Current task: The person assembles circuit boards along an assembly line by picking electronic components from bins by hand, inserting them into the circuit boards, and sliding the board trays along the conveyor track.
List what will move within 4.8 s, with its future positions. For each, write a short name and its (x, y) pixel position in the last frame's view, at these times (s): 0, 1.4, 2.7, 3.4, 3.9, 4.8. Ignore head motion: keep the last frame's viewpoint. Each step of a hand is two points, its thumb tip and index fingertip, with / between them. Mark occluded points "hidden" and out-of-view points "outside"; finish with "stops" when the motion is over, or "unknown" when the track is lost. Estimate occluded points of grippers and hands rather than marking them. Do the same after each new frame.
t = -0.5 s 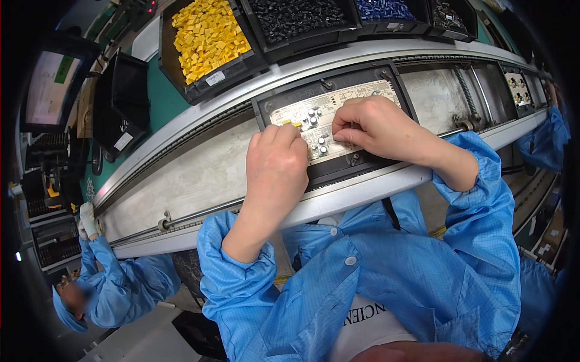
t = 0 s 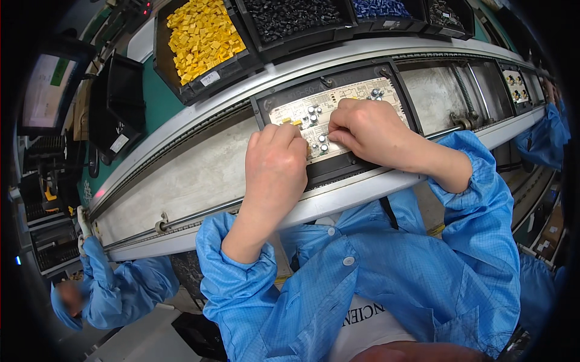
left hand: (299, 153)/(302, 152) (311, 148)/(313, 144) (308, 10)/(300, 5) (329, 85)/(335, 77) (342, 101)/(346, 95) (349, 67)/(356, 57)
right hand: (334, 135)/(338, 130) (380, 80)/(375, 77) (446, 26)/(445, 24) (442, 9)/(441, 9) (467, 5)/(466, 6) (468, 14)/(457, 1)

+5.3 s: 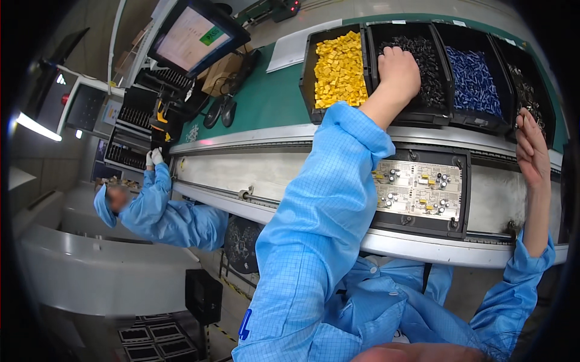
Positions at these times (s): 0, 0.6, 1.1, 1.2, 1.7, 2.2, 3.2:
small black capacitor: hidden hidden (398, 117) (397, 137) (410, 154) (419, 165) (421, 167)
left hand: (408, 70)/(402, 60) (424, 87)/(418, 85) (391, 107)/(399, 114) (391, 126)/(397, 131) (406, 149)/(410, 151) (417, 159)/(419, 161) (418, 161)/(421, 163)
right hand: (526, 119)/(519, 108) (504, 136)/(502, 134) (467, 181)/(469, 181) (468, 183)/(468, 184) (469, 181)/(470, 183) (470, 182)/(472, 183) (478, 180)/(480, 183)

